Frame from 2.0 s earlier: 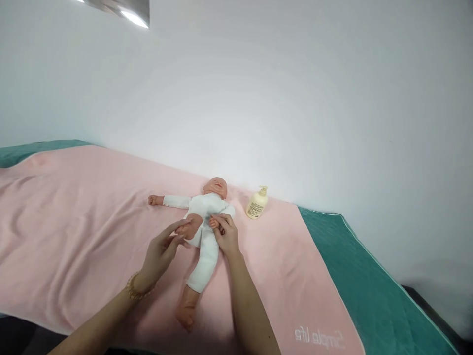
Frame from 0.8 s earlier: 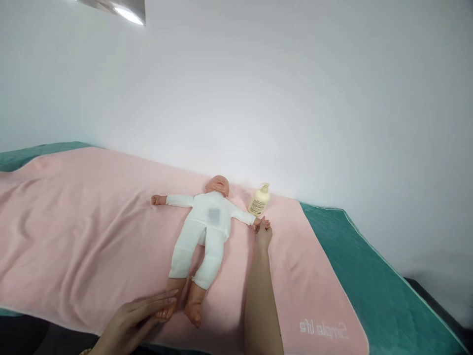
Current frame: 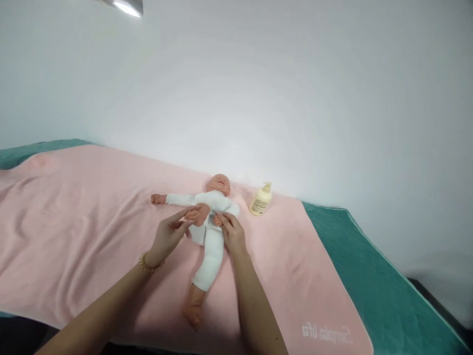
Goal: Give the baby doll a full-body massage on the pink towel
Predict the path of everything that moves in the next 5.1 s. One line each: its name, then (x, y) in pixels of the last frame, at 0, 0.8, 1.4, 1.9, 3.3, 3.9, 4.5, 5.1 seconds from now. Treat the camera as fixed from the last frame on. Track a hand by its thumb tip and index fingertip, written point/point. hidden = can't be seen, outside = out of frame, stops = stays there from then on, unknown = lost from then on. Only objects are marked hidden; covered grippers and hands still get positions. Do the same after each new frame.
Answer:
left hand: (194, 218)/(194, 206) (159, 284)/(168, 270) (151, 304)/(162, 287) (182, 231)/(183, 219) (160, 316)/(172, 301) (183, 227)/(185, 217) (181, 250)/(183, 236) (151, 316)/(159, 301)
right hand: (223, 222)/(216, 212) (266, 217)/(262, 221) (266, 216)/(264, 216) (224, 224)/(223, 215) (263, 220)/(262, 222) (223, 223)/(219, 215) (236, 219)/(241, 211) (265, 221)/(264, 224)

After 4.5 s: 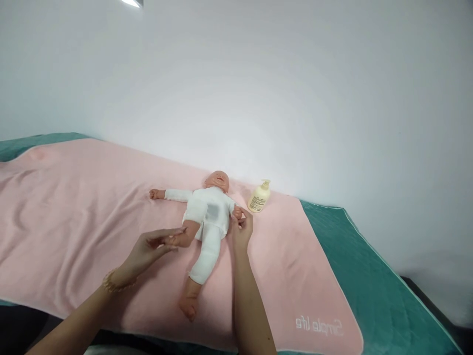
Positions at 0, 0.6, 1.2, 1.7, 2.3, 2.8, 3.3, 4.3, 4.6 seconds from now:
left hand: (179, 244)/(182, 230) (149, 307)/(158, 293) (176, 242)/(180, 229) (183, 231)/(186, 221) (158, 293)/(166, 279) (155, 308)/(166, 285) (163, 268)/(168, 249) (150, 302)/(162, 280) (148, 306)/(159, 286)
right hand: (235, 215)/(240, 208) (263, 218)/(262, 220) (223, 218)/(221, 209) (226, 219)/(225, 208) (260, 217)/(258, 218) (261, 221)/(257, 224) (234, 215)/(239, 209) (262, 220)/(257, 223) (263, 219)/(258, 224)

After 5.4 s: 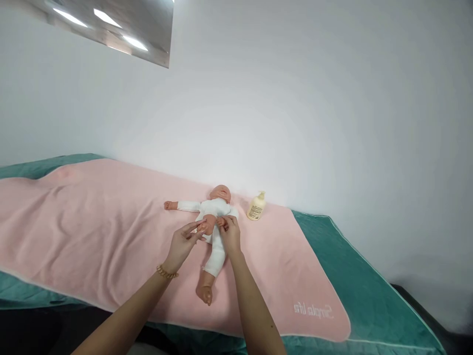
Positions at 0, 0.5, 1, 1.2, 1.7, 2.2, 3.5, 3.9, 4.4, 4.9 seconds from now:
baby doll in white outfit: (214, 219) (215, 223) (215, 224) (215, 223) (213, 226) (211, 233) (211, 235) (213, 235) (212, 229) (212, 235)
left hand: (205, 229)/(204, 222) (193, 281)/(196, 268) (183, 296)/(188, 283) (182, 296)/(187, 284) (182, 304)/(187, 292) (174, 331)/(181, 319) (166, 197)/(171, 200) (190, 200)/(190, 199) (209, 229)/(214, 225) (177, 212)/(172, 207)
right hand: (222, 225)/(220, 217) (259, 215)/(256, 220) (250, 238)/(262, 236) (242, 260)/(253, 252) (209, 306)/(208, 288) (215, 336)/(212, 315) (215, 333)/(217, 310) (234, 285)/(233, 263) (227, 239)/(229, 225) (222, 311)/(221, 289)

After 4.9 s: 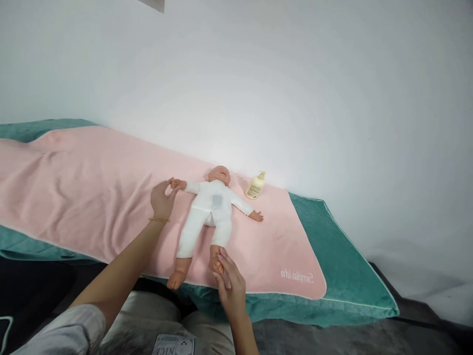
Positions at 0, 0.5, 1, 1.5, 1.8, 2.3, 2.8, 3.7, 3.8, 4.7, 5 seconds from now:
left hand: (177, 185)/(172, 180) (171, 187)/(167, 186) (207, 200)/(209, 192) (206, 200)/(208, 193) (173, 184)/(171, 180) (170, 187)/(166, 185) (202, 190)/(201, 186) (168, 181)/(164, 181) unknown
right hand: (219, 271)/(219, 254) (209, 283)/(212, 266) (223, 242)/(225, 226) (225, 222)/(228, 207) (226, 263)/(229, 245) (218, 282)/(222, 265) (228, 229)/(233, 214) (228, 262)/(230, 246) (223, 273)/(226, 258) (227, 229)/(227, 214) (224, 219)/(225, 205)

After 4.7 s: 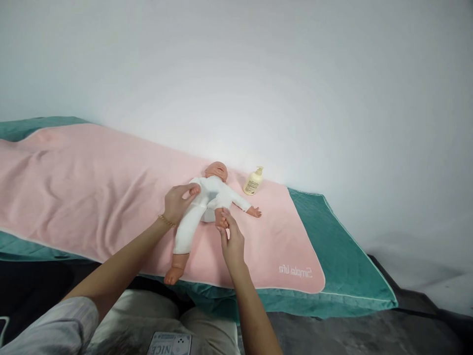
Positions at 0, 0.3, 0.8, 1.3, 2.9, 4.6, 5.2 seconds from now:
left hand: (197, 191)/(196, 186) (206, 200)/(209, 200) (171, 180)/(169, 178) unknown
right hand: (222, 226)/(222, 211) (220, 215)/(220, 201) (216, 262)/(216, 246) (214, 273)/(214, 257) (215, 276)/(214, 259) (216, 275)/(213, 262) (227, 220)/(228, 206)

